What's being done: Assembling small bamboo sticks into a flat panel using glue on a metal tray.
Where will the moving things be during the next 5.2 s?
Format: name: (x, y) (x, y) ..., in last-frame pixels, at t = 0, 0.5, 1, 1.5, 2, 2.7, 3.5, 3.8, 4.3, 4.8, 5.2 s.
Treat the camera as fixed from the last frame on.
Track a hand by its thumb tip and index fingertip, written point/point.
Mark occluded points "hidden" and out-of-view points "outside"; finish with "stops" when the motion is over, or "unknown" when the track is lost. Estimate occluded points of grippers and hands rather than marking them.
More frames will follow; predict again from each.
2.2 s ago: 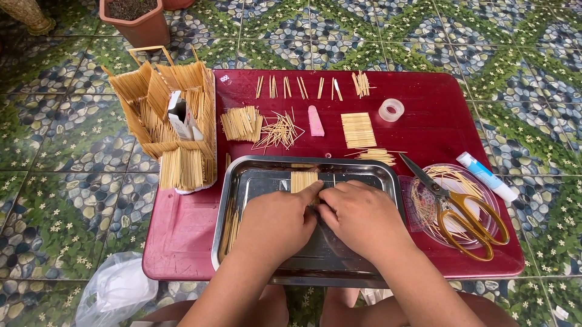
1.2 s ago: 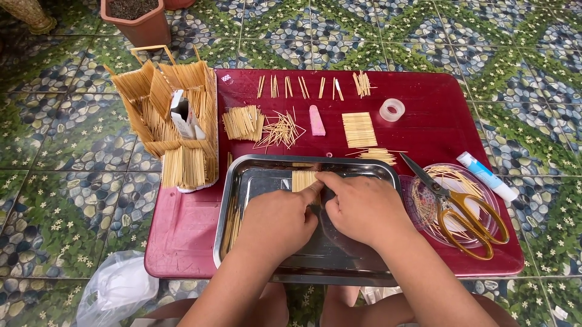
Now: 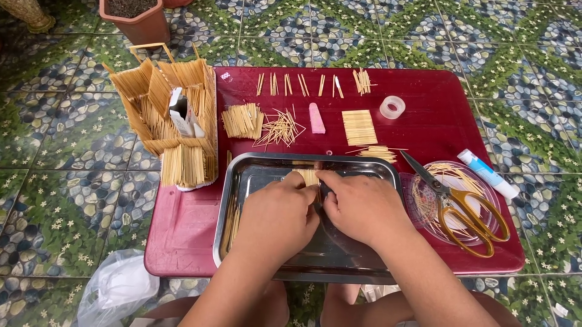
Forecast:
left hand: (308, 208)/(312, 192) (309, 208)/(311, 193) (307, 211)/(311, 192) (308, 208)/(311, 191) (307, 212)/(312, 192) (307, 211)/(307, 197) (310, 210)/(309, 206) (309, 209)/(309, 206) (308, 211)/(306, 210) (307, 214)/(305, 215) (305, 206)/(314, 199)
right hand: (337, 195)/(324, 176) (331, 194)/(327, 181) (330, 194)/(327, 180) (336, 196)/(327, 181) (340, 201)/(328, 185) (332, 204)/(329, 192) (328, 197)/(329, 183) (334, 198)/(327, 180) (332, 205)/(334, 202) (330, 209)/(334, 204) (330, 202)/(328, 193)

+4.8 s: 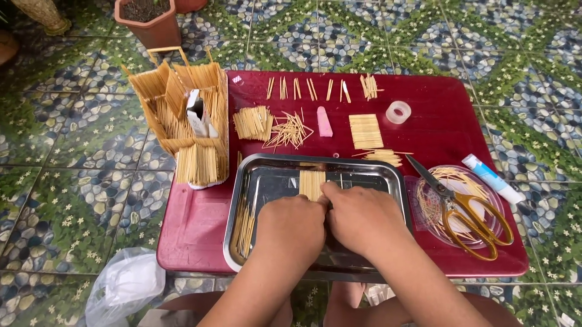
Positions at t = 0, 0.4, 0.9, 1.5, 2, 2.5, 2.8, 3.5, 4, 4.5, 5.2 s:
thin bamboo stick: hidden hidden hidden hidden hidden hidden hidden (309, 203) (318, 196) (316, 190) (314, 179)
left hand: (312, 214)/(309, 215) (310, 206)/(319, 200) (291, 204)/(288, 194) (242, 222)/(239, 222) (241, 224)/(239, 220) (245, 225)/(243, 220) (254, 222)/(242, 219) (308, 197)/(305, 199) (318, 201)/(316, 198) (313, 191)/(319, 192) (316, 192)/(316, 190)
right hand: (334, 210)/(338, 205) (334, 203)/(332, 195) (375, 177)/(359, 158) (373, 173)/(359, 163) (373, 172)/(359, 164) (373, 173)/(359, 165) (375, 172)/(359, 164) (312, 238)/(307, 173) (318, 225)/(317, 170) (342, 195)/(335, 156) (332, 196)/(330, 193)

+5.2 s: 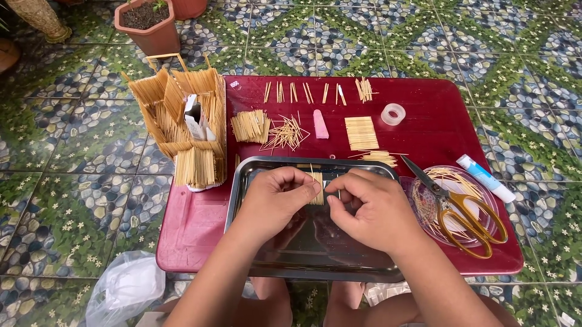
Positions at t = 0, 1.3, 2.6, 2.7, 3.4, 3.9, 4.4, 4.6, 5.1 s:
thin bamboo stick: (314, 181) hidden (320, 187) (319, 188) (317, 184) (321, 192) (321, 191) (322, 189) (320, 185)
left hand: (315, 194)/(316, 191) (307, 189)/(304, 186) (322, 193)/(320, 190) (322, 194)/(321, 192) (319, 185)/(317, 189) (327, 195)/(323, 192) (325, 194)/(321, 192) (325, 194)/(322, 193) (323, 185)/(322, 187)
right hand: (331, 197)/(330, 194) (335, 192)/(330, 183) (339, 187)/(333, 190) (340, 188)/(334, 191) (341, 186)/(334, 188) (339, 186)/(330, 178) (330, 204)/(327, 166) (325, 214)/(326, 168) (326, 219)/(328, 167)

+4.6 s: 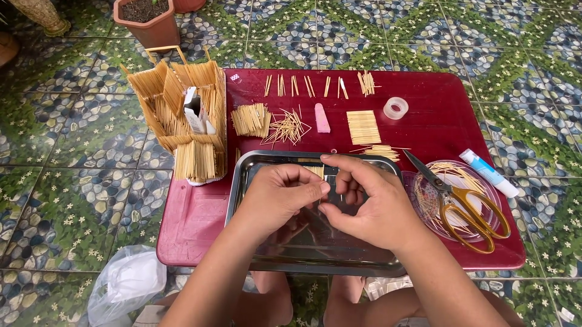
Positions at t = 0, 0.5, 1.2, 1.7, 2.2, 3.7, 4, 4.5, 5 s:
left hand: (325, 189)/(321, 188) (322, 180)/(322, 182) (325, 191)/(325, 189) (319, 179)/(320, 181) (316, 173)/(320, 179) (314, 196)/(318, 176) (316, 198)/(320, 177) (316, 202)/(321, 176) (316, 204)/(319, 180)
right hand: (325, 209)/(326, 163) (326, 214)/(328, 162) (335, 178)/(342, 163) (320, 200)/(323, 177) (330, 183)/(326, 186) (335, 184)/(342, 198) (334, 187)/(342, 200) (334, 189)/(339, 198) (333, 194)/(339, 202)

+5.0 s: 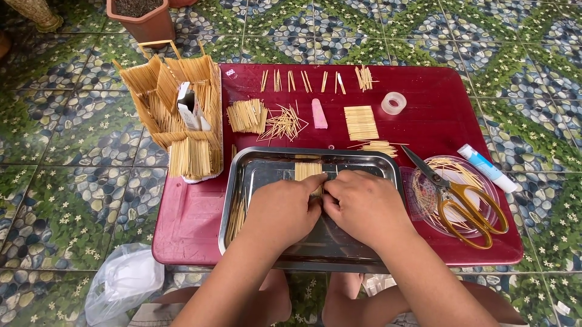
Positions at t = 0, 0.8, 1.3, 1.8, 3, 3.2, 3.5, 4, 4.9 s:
left hand: (314, 201)/(318, 177) (313, 203)/(316, 178) (310, 204)/(314, 180) (313, 206)/(316, 185) (308, 213)/(314, 191) (309, 213)/(313, 195) (311, 213)/(311, 202) stops
right hand: (331, 192)/(337, 199) (330, 192)/(337, 200) (343, 188)/(332, 172) (336, 191)/(331, 177) (339, 191)/(331, 180) (337, 192)/(331, 185) (337, 199)/(330, 191) (337, 197)/(328, 183) (340, 207)/(330, 196)

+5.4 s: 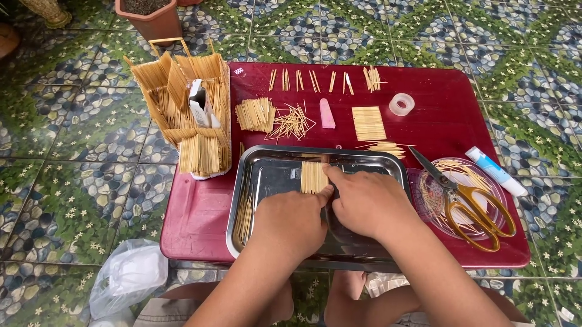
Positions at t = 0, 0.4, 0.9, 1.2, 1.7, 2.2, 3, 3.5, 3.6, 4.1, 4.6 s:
left hand: (317, 214)/(315, 198) (318, 216)/(316, 204) (318, 216)/(315, 201) (319, 220)/(317, 204) (321, 218)/(320, 197) (321, 219)/(320, 197) (313, 204)/(314, 191) (315, 200)/(320, 170) (314, 201)/(321, 173) (316, 193)/(323, 163) (301, 196)/(307, 169)
right hand: (347, 197)/(334, 174) (347, 209)/(336, 197) (344, 201)/(334, 178) (347, 207)/(337, 192) (344, 197)/(337, 182) (343, 200)/(336, 180) (345, 215)/(333, 185) (347, 215)/(341, 195) (347, 216)/(341, 197) (350, 209)/(341, 186) (355, 200)/(340, 185)

